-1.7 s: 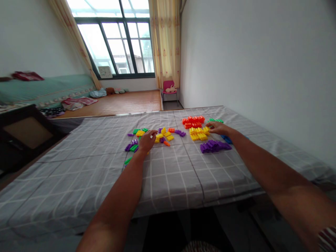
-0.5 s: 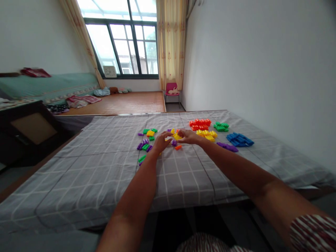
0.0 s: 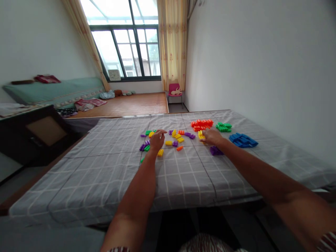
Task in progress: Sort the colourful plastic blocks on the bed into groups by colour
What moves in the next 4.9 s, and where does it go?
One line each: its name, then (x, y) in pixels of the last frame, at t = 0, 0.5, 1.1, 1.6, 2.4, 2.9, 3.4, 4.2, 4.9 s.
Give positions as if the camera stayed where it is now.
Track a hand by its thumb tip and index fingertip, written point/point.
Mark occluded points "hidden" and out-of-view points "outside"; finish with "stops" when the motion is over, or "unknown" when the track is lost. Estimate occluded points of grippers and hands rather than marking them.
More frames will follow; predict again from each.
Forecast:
yellow plastic block: (169, 143) (169, 143) (169, 143) (169, 143) (205, 135) (205, 137) (203, 136) hidden hidden
yellow plastic block: (174, 133) (174, 133) (181, 145) (185, 146) (220, 133) (218, 138) (216, 138) hidden hidden
left hand: (162, 135)/(168, 133) (143, 134)/(145, 132) (138, 139)/(142, 136) (171, 145)/(171, 142) (203, 138)/(207, 134) (206, 139)/(208, 136) (203, 139)/(202, 135) (198, 134)/(200, 129) (148, 139)/(148, 135)
right hand: (200, 140)/(203, 136) (174, 136)/(172, 130) (186, 145)/(178, 141) (183, 149)/(181, 145) (221, 137)/(217, 133) (220, 141)/(218, 137) (220, 139)/(218, 137) (219, 130)/(213, 129) (196, 135)/(193, 133)

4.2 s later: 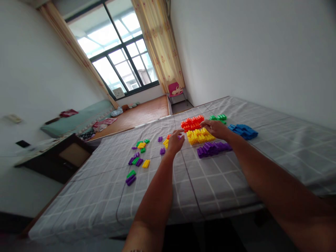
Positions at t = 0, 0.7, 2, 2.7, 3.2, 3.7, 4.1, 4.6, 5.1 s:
yellow plastic block: (141, 146) (141, 146) (183, 130) hidden hidden hidden hidden hidden hidden
yellow plastic block: (166, 146) (166, 146) (206, 135) (207, 131) hidden hidden hidden hidden hidden
green plastic block: (143, 150) (143, 150) (143, 150) (143, 150) (143, 150) (143, 150) (143, 150) (142, 153) (202, 117)
left hand: (182, 137)/(185, 131) (137, 151)/(138, 147) (185, 134)/(182, 128) unknown
right hand: (205, 128)/(200, 127) (178, 140)/(176, 138) (209, 140)/(207, 134) (209, 131)/(206, 129) (212, 128)/(210, 126) (197, 133)/(195, 131) (149, 159)/(147, 157) (143, 155)/(142, 152) (202, 121)/(201, 117)

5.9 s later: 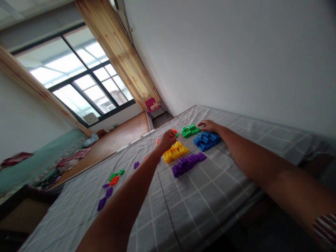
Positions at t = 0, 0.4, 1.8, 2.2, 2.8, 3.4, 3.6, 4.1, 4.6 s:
green plastic block: (177, 135) (191, 128) hidden hidden hidden hidden hidden hidden hidden
green plastic block: (113, 176) (113, 176) (113, 176) (113, 176) (117, 177) (121, 178) (123, 178) (136, 164) (137, 166)
orange plastic block: (148, 161) (148, 161) (148, 161) (148, 161) (148, 161) (148, 145) (161, 135) (167, 139) hidden
orange plastic block: (114, 181) (114, 181) (114, 181) (114, 181) (118, 186) (115, 184) (118, 172) (127, 165) (128, 164)
left hand: (175, 138)/(174, 137) (190, 130)/(190, 129) (82, 226)/(88, 221) (110, 191)/(115, 184) (119, 188)/(120, 183) (119, 185)/(117, 183) (121, 169)/(119, 173) (130, 167)/(130, 164) (129, 168)/(129, 165)
right hand: (201, 130)/(197, 127) (200, 129)/(197, 127) (183, 127)/(181, 124) (135, 176)/(131, 176) (141, 160)/(144, 156) (151, 149)/(146, 144) (164, 140)/(161, 135) (167, 145)/(164, 140) (141, 175)/(136, 168)

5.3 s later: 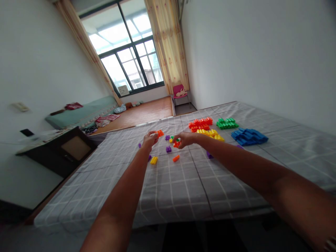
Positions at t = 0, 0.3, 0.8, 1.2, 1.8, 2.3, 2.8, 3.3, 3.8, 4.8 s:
green plastic block: (177, 140) (174, 143) (174, 143) (174, 143) (172, 147) (174, 146) (241, 114) (240, 122) (239, 123) hidden
green plastic block: (154, 139) (154, 139) (154, 139) (154, 139) (154, 139) (154, 138) (188, 121) (221, 120) (225, 121) hidden
orange plastic block: (160, 133) (177, 126) (194, 127) hidden hidden hidden hidden hidden hidden hidden
orange plastic block: (177, 144) (200, 116) (202, 124) hidden hidden hidden hidden hidden hidden hidden
left hand: (159, 133)/(157, 133) (176, 127)/(174, 125) (196, 126)/(193, 124) (178, 123)/(177, 123) (151, 142)/(151, 138) (154, 140)/(154, 136) (187, 124)/(187, 121) (220, 123)/(220, 120) (225, 125)/(224, 120) (136, 168)/(136, 165)
right hand: (181, 149)/(174, 143) (200, 124)/(196, 119) (206, 127)/(201, 125) (197, 124)/(195, 124) (175, 150)/(173, 146) (177, 146)/(170, 143) (244, 119)/(238, 113) (244, 125)/(238, 120) (243, 124)/(237, 119) unknown

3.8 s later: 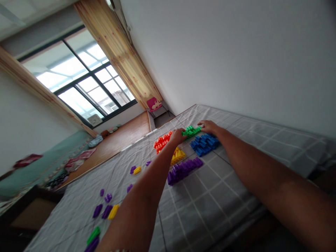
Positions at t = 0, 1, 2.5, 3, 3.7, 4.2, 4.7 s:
yellow plastic block: (137, 170) (137, 170) (139, 172) (142, 175) (168, 153) hidden hidden
green plastic block: (93, 235) (93, 235) (107, 213) (114, 212) (119, 200) (160, 150) (189, 130)
left hand: (186, 137)/(185, 132) (89, 240)/(93, 231) (108, 219)/(113, 203) (116, 217)/(119, 203) (121, 205)/(124, 192) (162, 155)/(161, 149) (190, 132)/(188, 128)

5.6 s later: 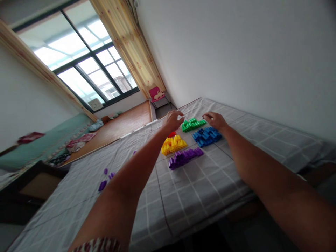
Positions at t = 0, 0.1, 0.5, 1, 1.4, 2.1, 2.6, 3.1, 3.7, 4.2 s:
purple plastic block: (133, 172) (133, 172) (133, 172) (133, 172) (133, 172) (134, 172) (136, 173) (136, 167) (180, 165) (189, 169)
purple plastic block: (112, 178) (112, 178) (112, 178) (112, 178) (112, 178) (112, 178) (116, 179) (115, 177) (155, 181) (181, 173)
left hand: (183, 119)/(183, 118) (171, 126)/(172, 124) (120, 190)/(124, 185) (98, 222)/(105, 214) (110, 209)/(116, 199) (104, 177)/(109, 174) (114, 181)/(117, 176) (114, 179)/(119, 174) (151, 186)/(154, 180) (178, 181)/(180, 176)
right hand: (204, 118)/(203, 118) (200, 122)/(199, 122) (201, 132)/(200, 129) (205, 132)/(204, 130) (169, 156)/(167, 153) (137, 177)/(133, 171) (134, 176)/(137, 169) (134, 171)/(136, 167) (176, 171)/(178, 165) (192, 174)/(190, 170)

